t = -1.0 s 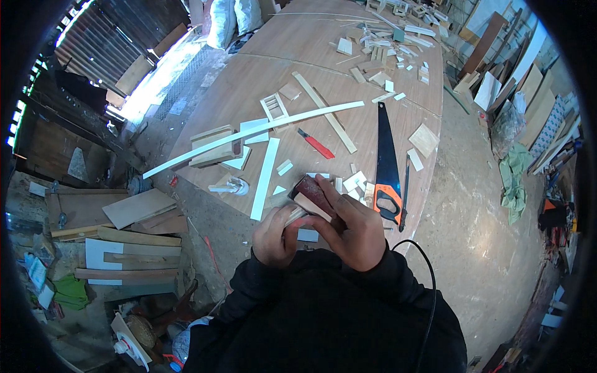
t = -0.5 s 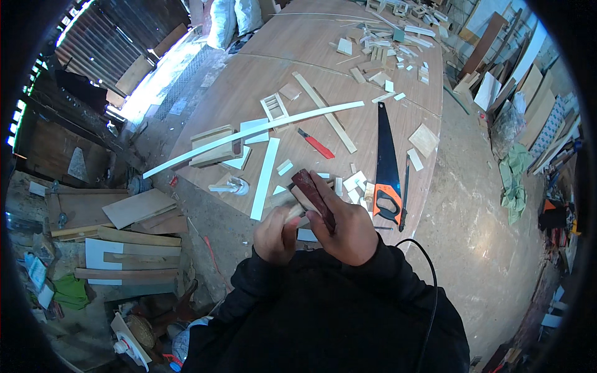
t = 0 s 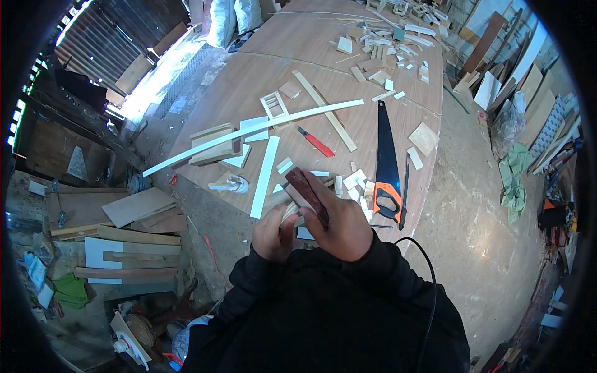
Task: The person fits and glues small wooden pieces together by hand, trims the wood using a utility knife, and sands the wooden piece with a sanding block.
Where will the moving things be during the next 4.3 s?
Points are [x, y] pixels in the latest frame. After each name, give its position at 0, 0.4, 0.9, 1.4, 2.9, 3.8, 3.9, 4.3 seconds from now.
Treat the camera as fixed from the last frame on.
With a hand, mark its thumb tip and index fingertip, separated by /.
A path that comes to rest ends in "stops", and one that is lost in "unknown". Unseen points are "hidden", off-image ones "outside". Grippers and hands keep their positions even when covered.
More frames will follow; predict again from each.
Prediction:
sanding block with dark red sandpaper: [306, 195] [300, 195] [298, 203] [301, 205] [302, 193] [308, 192] [304, 192] [308, 208]
small flat pale wooden piece: [290, 211] [288, 212] [284, 221] [283, 216] [288, 211] [271, 204] [275, 208] [241, 196]
left hand: [294, 216]/[290, 209] [296, 218]/[292, 211] [281, 221]/[294, 225] [278, 213]/[291, 220] [284, 216]/[282, 208] [264, 206]/[269, 199] [272, 212]/[278, 206] [236, 202]/[246, 199]
right hand: [308, 214]/[312, 172] [304, 214]/[308, 172] [304, 227]/[301, 181] [308, 225]/[301, 182] [303, 210]/[302, 169] [304, 210]/[315, 167] [302, 211]/[313, 167] [318, 227]/[307, 194]

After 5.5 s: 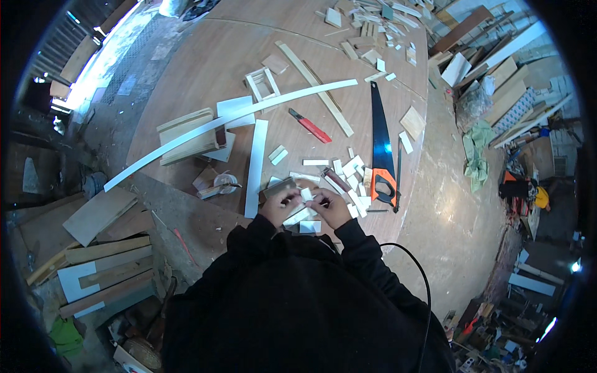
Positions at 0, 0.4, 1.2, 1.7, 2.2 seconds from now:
small flat pale wooden piece: [307, 196] [338, 196] [337, 198] [324, 254] [296, 251]
partly assembled wooden box: [279, 190] [289, 194] [302, 224] [321, 275] [304, 267]
left hand: [299, 200]/[299, 192] [290, 209]/[281, 183] [295, 206]/[293, 194] [299, 265]/[324, 247] [280, 256]/[297, 241]
right hand: [308, 206]/[310, 195] [334, 203]/[337, 197] [339, 214]/[337, 195] [331, 255]/[326, 250] [309, 251]/[302, 242]

